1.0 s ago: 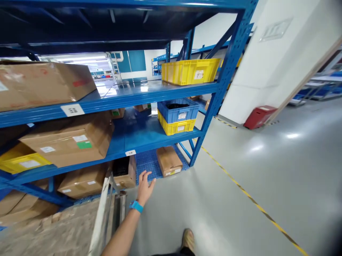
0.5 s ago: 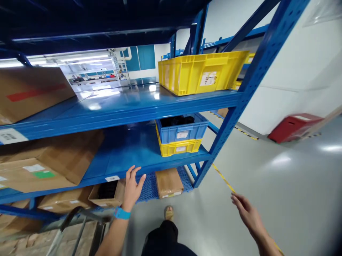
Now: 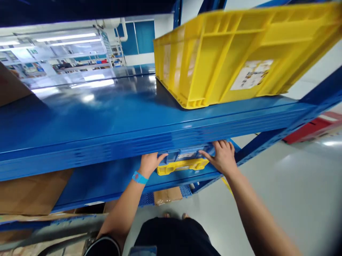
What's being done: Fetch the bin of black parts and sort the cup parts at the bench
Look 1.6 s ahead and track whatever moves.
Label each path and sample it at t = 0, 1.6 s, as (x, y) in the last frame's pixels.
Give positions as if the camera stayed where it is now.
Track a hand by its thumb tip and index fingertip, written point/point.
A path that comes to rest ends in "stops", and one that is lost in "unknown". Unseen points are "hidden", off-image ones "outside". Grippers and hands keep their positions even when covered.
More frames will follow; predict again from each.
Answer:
blue plastic bin of black parts: (186, 154) (189, 162)
left hand: (167, 155)/(162, 149) (162, 169)/(151, 165)
right hand: (202, 150)/(209, 141) (215, 159)/(225, 147)

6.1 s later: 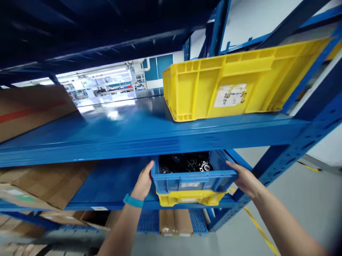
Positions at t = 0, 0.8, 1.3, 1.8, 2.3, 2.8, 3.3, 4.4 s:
blue plastic bin of black parts: (191, 173) (131, 178) (112, 186) (123, 190) (129, 181) (129, 181) (129, 181) hidden
yellow plastic bin of black parts: (190, 198) (190, 198) (190, 198) (190, 198) (190, 186) (212, 219) hidden hidden
left hand: (152, 164)/(158, 161) (96, 178)/(93, 176) (80, 194)/(82, 189) (97, 191)/(100, 184) (132, 191)/(131, 185) (175, 226)/(171, 215) unknown
right hand: (225, 163)/(224, 162) (163, 172)/(166, 159) (139, 183)/(142, 171) (161, 192)/(161, 183) (207, 168)/(207, 164) (249, 222)/(242, 203) outside unknown

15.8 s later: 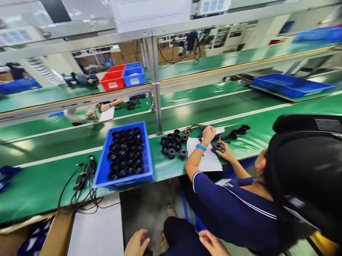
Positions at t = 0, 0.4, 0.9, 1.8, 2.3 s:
left hand: (147, 239)/(148, 233) (152, 190)/(155, 186) (160, 171)/(162, 172) (159, 165)/(160, 169) (159, 166)/(160, 167)
right hand: (193, 224)/(195, 227) (167, 185)/(165, 185) (170, 178)/(168, 178) (164, 167)/(163, 169) (163, 168)/(163, 166)

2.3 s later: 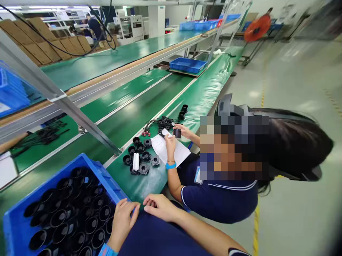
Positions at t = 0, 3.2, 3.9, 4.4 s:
left hand: (139, 207)/(140, 207) (47, 208)/(50, 202) (36, 216)/(43, 211) (61, 190)/(63, 188)

